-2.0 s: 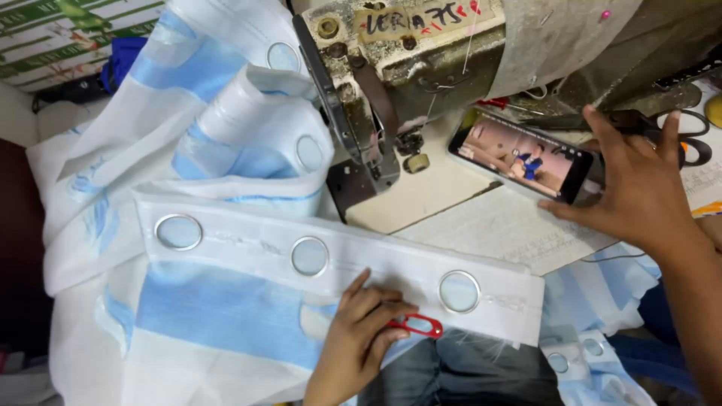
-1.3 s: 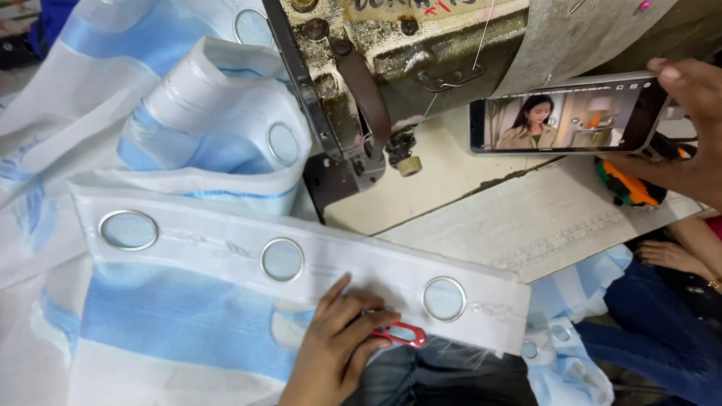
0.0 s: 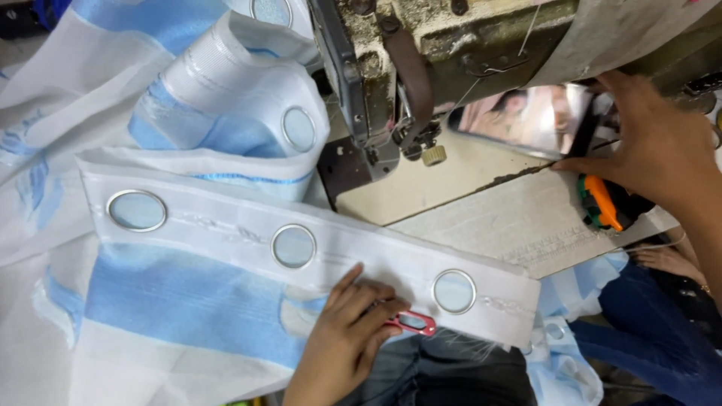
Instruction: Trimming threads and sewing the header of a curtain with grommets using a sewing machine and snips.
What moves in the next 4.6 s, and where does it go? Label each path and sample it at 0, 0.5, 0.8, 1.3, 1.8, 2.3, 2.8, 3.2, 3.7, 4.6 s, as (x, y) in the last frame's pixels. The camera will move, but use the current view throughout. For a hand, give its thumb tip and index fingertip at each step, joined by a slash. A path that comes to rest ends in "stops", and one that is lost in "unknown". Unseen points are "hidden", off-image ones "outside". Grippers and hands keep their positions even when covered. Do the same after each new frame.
smartphone: (528, 121) (497, 129) stops
red thread snips: (408, 321) (409, 312) (416, 313) (504, 196) stops
blue and white grommet curtain: (231, 248) (231, 248) (231, 248) (201, 267) (262, 269) (239, 280) (250, 264) (270, 263) (247, 337) (259, 314)
left hand: (396, 323)/(407, 304) (386, 322)/(399, 302) (379, 340)/(392, 315) (296, 284)/(279, 237) (248, 254)/(227, 206) unknown

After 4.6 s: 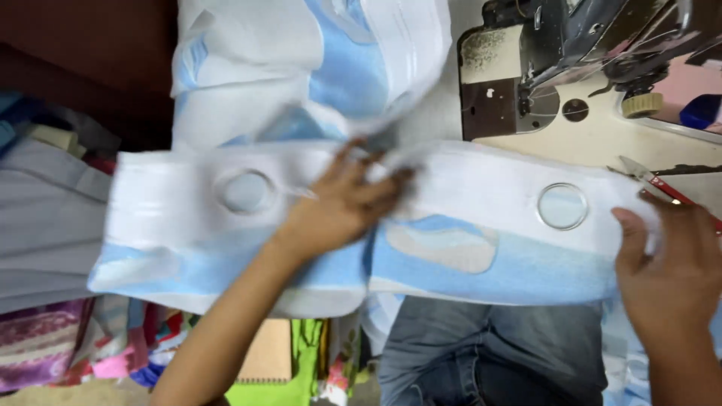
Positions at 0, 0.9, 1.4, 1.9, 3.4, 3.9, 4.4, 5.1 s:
red thread snips: (666, 189) (666, 189) hidden hidden hidden (600, 370) (561, 315) (539, 286)
blue and white grommet curtain: (361, 231) (372, 221) (345, 245) (372, 251) (356, 215) (372, 194) (381, 192) (379, 191)
left hand: (395, 198)/(412, 187) (370, 253)/(365, 186) (365, 260)/(366, 201) (373, 272)/(369, 204) (547, 267)/(524, 270) (531, 259)/(523, 268) (532, 265)/(526, 276) (530, 268)/(527, 275)

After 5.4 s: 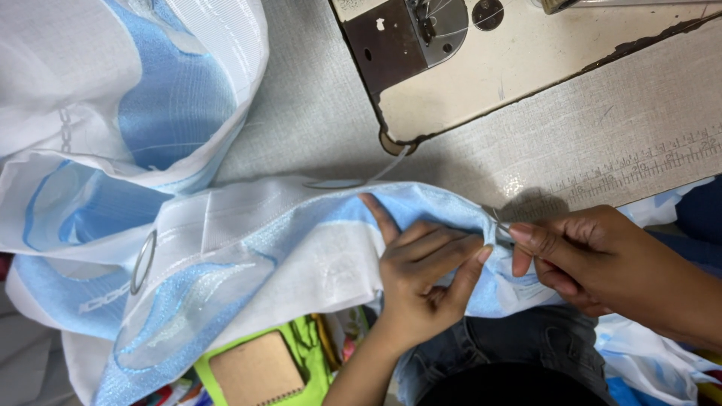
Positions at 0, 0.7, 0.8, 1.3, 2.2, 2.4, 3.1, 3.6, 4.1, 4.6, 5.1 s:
red thread snips: (505, 228) (543, 228) (540, 228) (545, 242) (565, 296) (549, 278) (508, 238) (505, 237) (501, 233) (552, 253) (503, 231)
left hand: (487, 247)/(488, 254) (482, 252)/(478, 266) (482, 251)/(478, 265) (517, 262)/(467, 270) (487, 246)/(479, 257) (488, 245)/(482, 256) (488, 246)/(483, 256) (486, 244)/(484, 250) (481, 237)/(481, 244) (475, 242)/(475, 250) (473, 244)/(473, 249)
right hand: (517, 228)/(521, 279) (500, 245)/(510, 233) (500, 240)/(511, 239) (501, 266)/(523, 259) (559, 255)/(509, 299) (536, 242)/(504, 293) (523, 240)/(527, 286) (518, 240)/(531, 285) (514, 240)/(521, 283) (543, 215)/(542, 275) (517, 231)/(509, 284)

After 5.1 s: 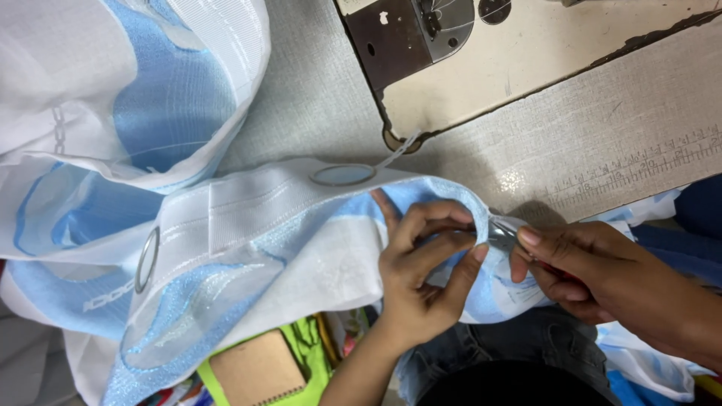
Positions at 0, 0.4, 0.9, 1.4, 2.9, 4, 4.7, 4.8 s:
red thread snips: (508, 229) (505, 222) (499, 215) (501, 217) (537, 199) (566, 188) (558, 199) (555, 192)
blue and white grommet curtain: (254, 237) (253, 236) (253, 236) (255, 235) (277, 248) (279, 275) (259, 272) (256, 272)
left hand: (480, 244)/(479, 249) (479, 244)/(478, 248) (476, 241)/(475, 249) (472, 242)/(471, 253) (489, 247)/(469, 228) (476, 202)/(472, 203) (457, 201)/(454, 215) (455, 202)/(452, 213)
right hand: (522, 229)/(514, 284) (516, 224)/(513, 277) (509, 220)/(527, 270) (510, 224)/(539, 271) (473, 228)/(579, 119) (503, 215)/(560, 132) (538, 182)/(531, 151) (541, 175)/(526, 147)

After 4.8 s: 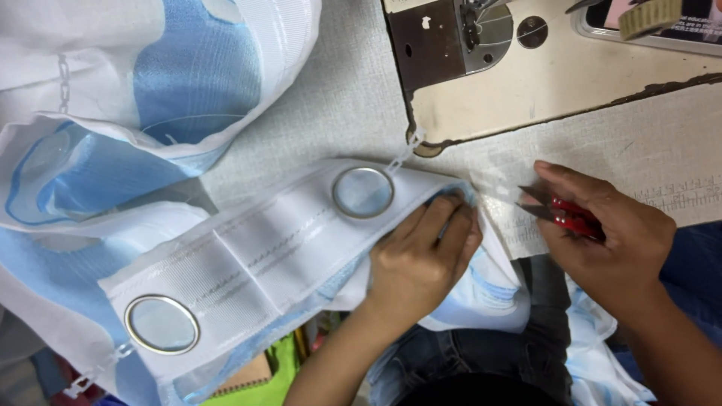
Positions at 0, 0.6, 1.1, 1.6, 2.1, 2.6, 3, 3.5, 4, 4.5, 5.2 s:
red thread snips: (564, 214) (521, 210) (495, 204) (493, 205) (497, 213) (503, 202) (492, 199) (492, 199) (494, 204) (494, 203) (496, 194)
left hand: (474, 208)/(468, 218) (473, 212)/(465, 216) (474, 214)/(470, 215) (469, 212)/(464, 216) (474, 217)/(470, 219) (475, 211)/(469, 205) (470, 210)/(467, 208) (466, 211)/(463, 214) (473, 212)/(468, 210) (465, 207)/(463, 200) (465, 202)/(463, 193)
right hand: (553, 197)/(545, 167) (497, 221)/(524, 196) (476, 221)/(523, 203) (476, 218)/(533, 217) (480, 221)/(530, 213) (483, 216)/(531, 203) (482, 213)/(538, 207) (484, 210)/(535, 211) (483, 207)/(534, 214) (480, 209)/(531, 212) (479, 206)/(526, 193)

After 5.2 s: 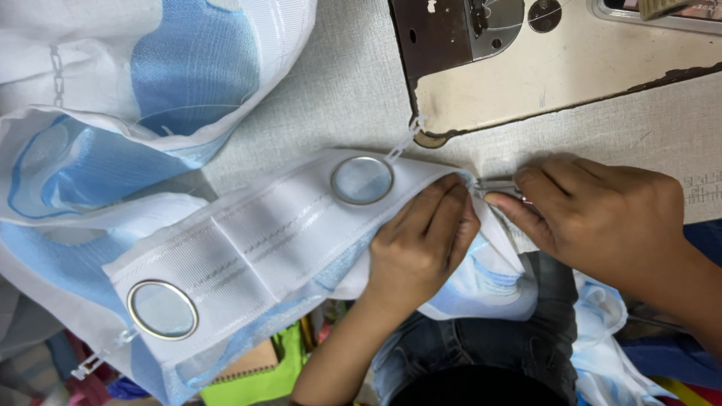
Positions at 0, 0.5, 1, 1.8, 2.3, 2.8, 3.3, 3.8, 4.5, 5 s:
red thread snips: (502, 187) (491, 186) (492, 184) (493, 183) (489, 183) (490, 180) (571, 130) (611, 120) stops
blue and white grommet curtain: (265, 235) (267, 233) (264, 231) (265, 226) (268, 226) (268, 229) (263, 232) (241, 269) (243, 305) (249, 305)
left hand: (469, 195)/(467, 186) (468, 197)/(465, 185) (465, 197)/(467, 189) (462, 194)/(466, 182) (462, 193)/(464, 180) (460, 195)/(462, 181) (464, 204)/(461, 199) (437, 278)/(453, 240) (456, 335)/(472, 318) (462, 335)/(480, 318)
right hand: (485, 199)/(534, 186) (479, 190)/(530, 196) (478, 191)/(537, 198) (479, 192)/(533, 180) (481, 192)/(540, 184) (481, 188)/(540, 183) (527, 171)/(583, 94) (497, 245)/(486, 237) (504, 306)/(502, 277) (521, 300)/(516, 309)

